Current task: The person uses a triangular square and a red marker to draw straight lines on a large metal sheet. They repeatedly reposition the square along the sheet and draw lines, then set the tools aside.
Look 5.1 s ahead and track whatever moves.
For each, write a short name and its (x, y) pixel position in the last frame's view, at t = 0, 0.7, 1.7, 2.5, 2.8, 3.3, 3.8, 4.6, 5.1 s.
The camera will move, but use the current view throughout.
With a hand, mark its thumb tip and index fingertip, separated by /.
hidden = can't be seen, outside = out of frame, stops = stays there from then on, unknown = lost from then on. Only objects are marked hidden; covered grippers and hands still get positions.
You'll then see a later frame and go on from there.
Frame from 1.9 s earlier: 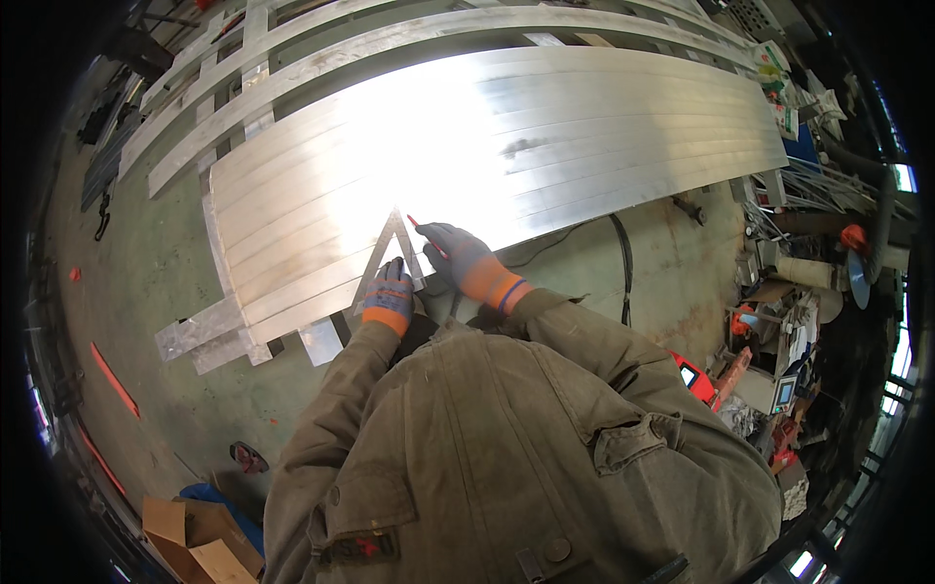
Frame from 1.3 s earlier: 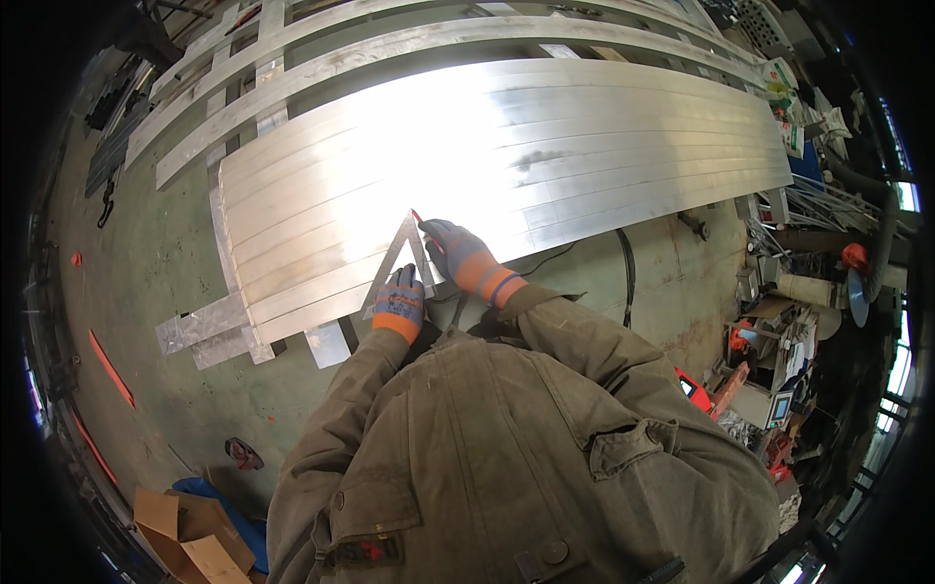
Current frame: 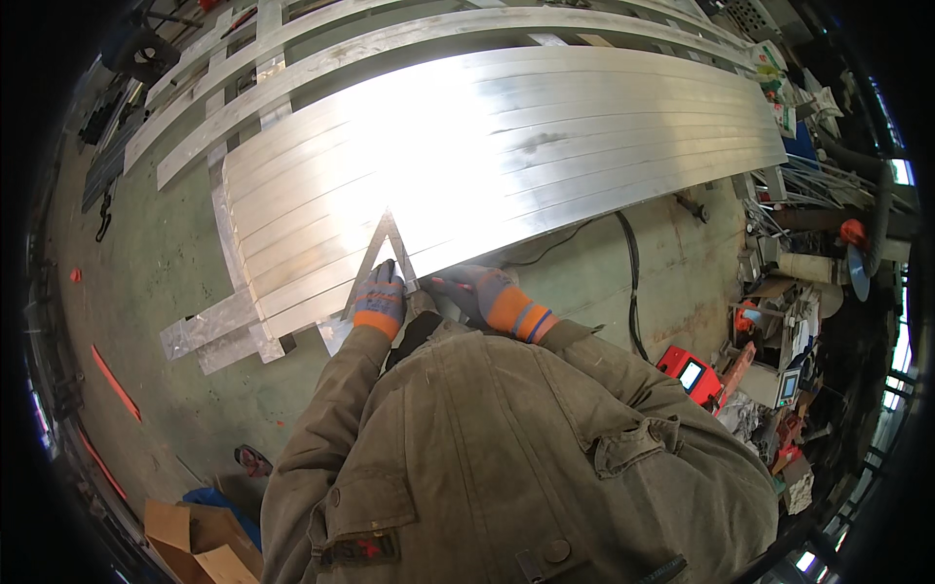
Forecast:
triangular metal square: (381, 264) (383, 262) (386, 262) (386, 263) (386, 264) (355, 276) stops
red marker: (444, 282) (435, 259) (401, 219) (416, 262) (441, 307) hidden hidden (402, 265) (378, 241)
left hand: (400, 289)/(395, 277) (401, 290)/(398, 275) (404, 293)/(398, 283) (401, 292)/(398, 279) (400, 289)/(397, 277) (370, 301)/(364, 289) (370, 302)/(366, 293) (373, 305)/(372, 295) (375, 307)/(371, 298)
right hand: (447, 287)/(449, 282) (438, 268)/(436, 257) (408, 242)/(402, 222) (414, 275)/(418, 265) (438, 315)/(442, 308) (432, 314)/(430, 302) (436, 304)/(437, 297) (405, 277)/(404, 261) (386, 263)/(379, 244)

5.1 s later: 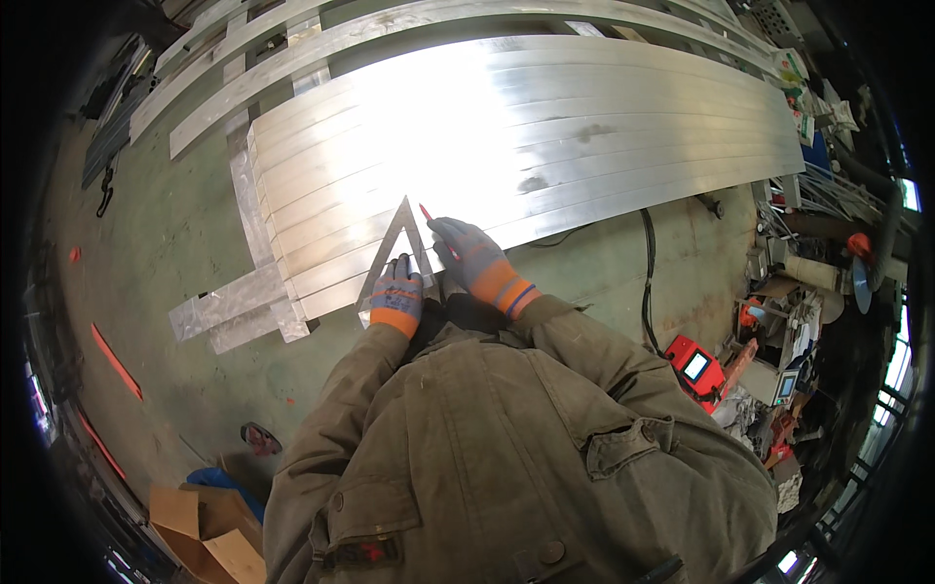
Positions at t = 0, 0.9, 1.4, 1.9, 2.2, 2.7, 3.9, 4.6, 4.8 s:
triangular metal square: (400, 253) (400, 252) (384, 258) (369, 262) (370, 262) (372, 261) (371, 262) (370, 262) (354, 268)
red marker: (431, 220) (432, 249) (460, 293) (437, 287) (433, 286) (418, 271) (385, 224) (431, 305) (415, 289)
left hand: (415, 288)/(410, 278) (413, 287)/(410, 270) (397, 290)/(395, 277) (382, 297)/(380, 284) (382, 295)/(381, 285) (382, 294)/(382, 283) (384, 297)/(384, 285) (381, 294)/(381, 283) (366, 299)/(365, 284)
right hand: (439, 245)/(432, 224) (441, 267)/(434, 250) (453, 297)/(455, 290) (434, 291)/(435, 278) (428, 293)/(430, 283) (421, 279)/(422, 264) (392, 244)/(387, 224) (420, 309)/(424, 302) (413, 296)/(414, 285)

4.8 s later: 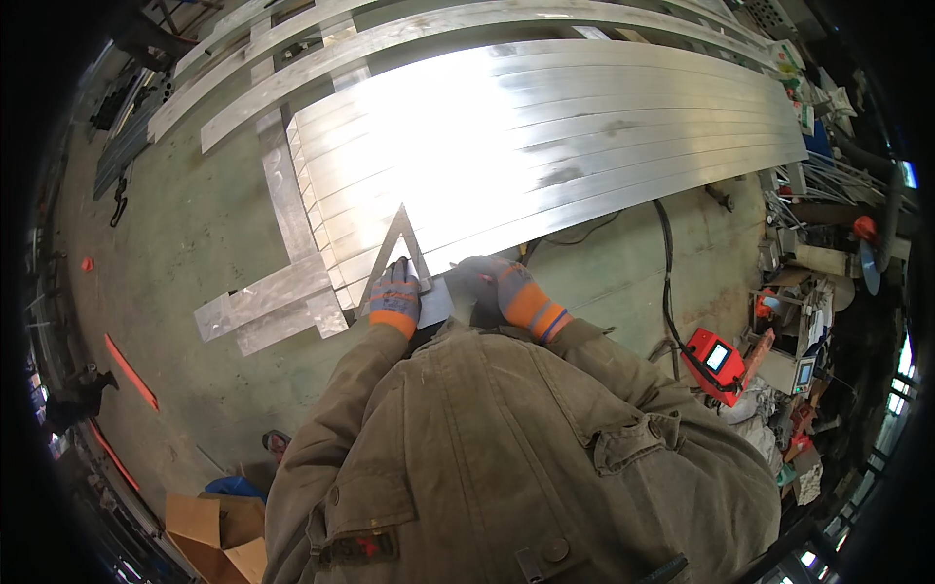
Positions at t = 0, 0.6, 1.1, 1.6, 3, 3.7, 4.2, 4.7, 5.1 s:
triangular metal square: (397, 258) (386, 264) (386, 264) (385, 264) (389, 264) (361, 274) stops
red marker: (467, 270) (448, 264) (444, 264) (428, 253) hidden (409, 285) (406, 279) stops
left hand: (411, 288)/(408, 274) (399, 295)/(398, 280) (398, 295)/(399, 278) (398, 295)/(399, 278) (404, 294)/(402, 280) (377, 304)/(374, 287) (377, 314)/(383, 299) stops
right hand: (466, 277)/(465, 268) (454, 275)/(449, 263) (450, 274)/(446, 261) (437, 269)/(432, 252) (444, 310)/(446, 304) (413, 293)/(412, 282) (412, 287)/(408, 274) stops

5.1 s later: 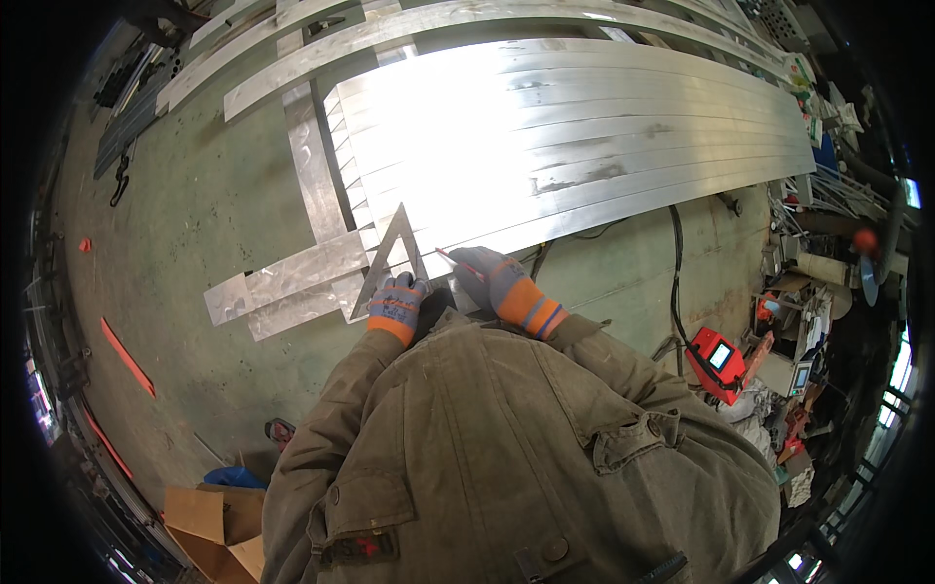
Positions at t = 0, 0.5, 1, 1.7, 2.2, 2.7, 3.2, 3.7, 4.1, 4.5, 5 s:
triangular metal square: (393, 260) (396, 261) (399, 259) (399, 260) (383, 274) (511, 267) (613, 290) (636, 331) (623, 393) (636, 374) (721, 342)
red marker: (451, 260) (416, 221) (414, 217) (451, 288) (481, 292) (553, 295) (638, 316) hidden hidden hidden hidden
left hand: (411, 300)/(418, 287) (411, 297)/(422, 276) (414, 297)/(423, 276) (414, 295)/(423, 276) (407, 314)/(413, 299) (528, 312)/(530, 299) (532, 305)/(526, 273) (482, 272)/(473, 256) (545, 252)/(545, 238) (613, 244)/(619, 232) (710, 262)/(713, 254)
right hand: (460, 271)/(455, 257) (427, 246)/(418, 227) (428, 241)/(416, 221) (446, 300)/(450, 290) (478, 299)/(468, 285) (529, 317)/(529, 295) (628, 313)/(621, 316) (638, 342)/(630, 349) (627, 397)/(626, 399) (631, 385)/(627, 390) (715, 346)/(708, 348)

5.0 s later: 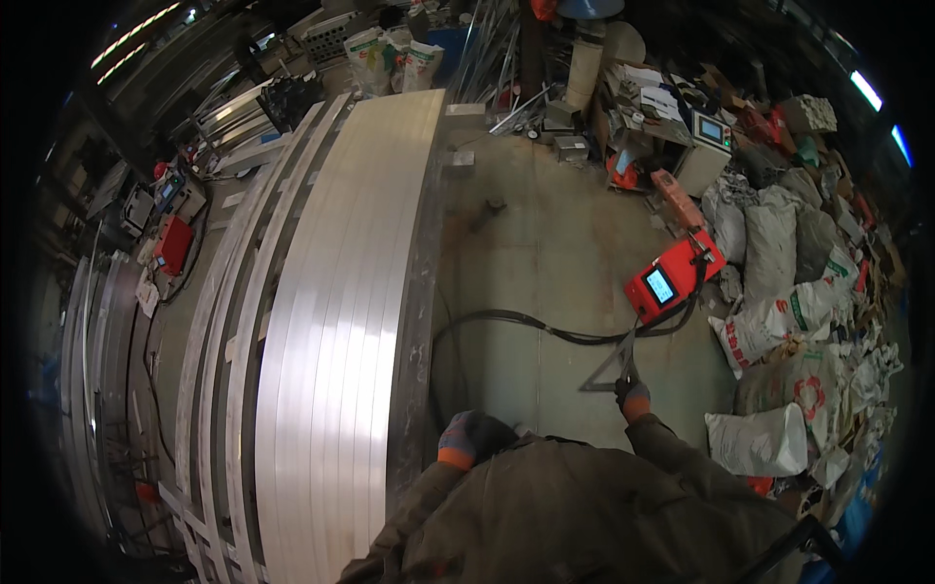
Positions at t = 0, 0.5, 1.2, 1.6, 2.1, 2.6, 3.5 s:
triangular metal square: (615, 366) (561, 243) (567, 144) (616, 124) (660, 161) (663, 163) (670, 141)
red marker: hidden (595, 264) (598, 151) (633, 145) hidden hidden hidden
left hand: (480, 426)/(475, 410) (500, 282)/(500, 277) (542, 166)/(537, 168) (588, 132)/(587, 131) (578, 91)/(576, 96) (570, 102)/(568, 109) (564, 113)/(564, 122)
right hand: (616, 379)/(619, 381) (583, 257)/(579, 265) (592, 144)/(589, 150) (627, 136)/(622, 143) (669, 165)/(667, 172) (669, 168)/(671, 175) (627, 110)/(631, 116)

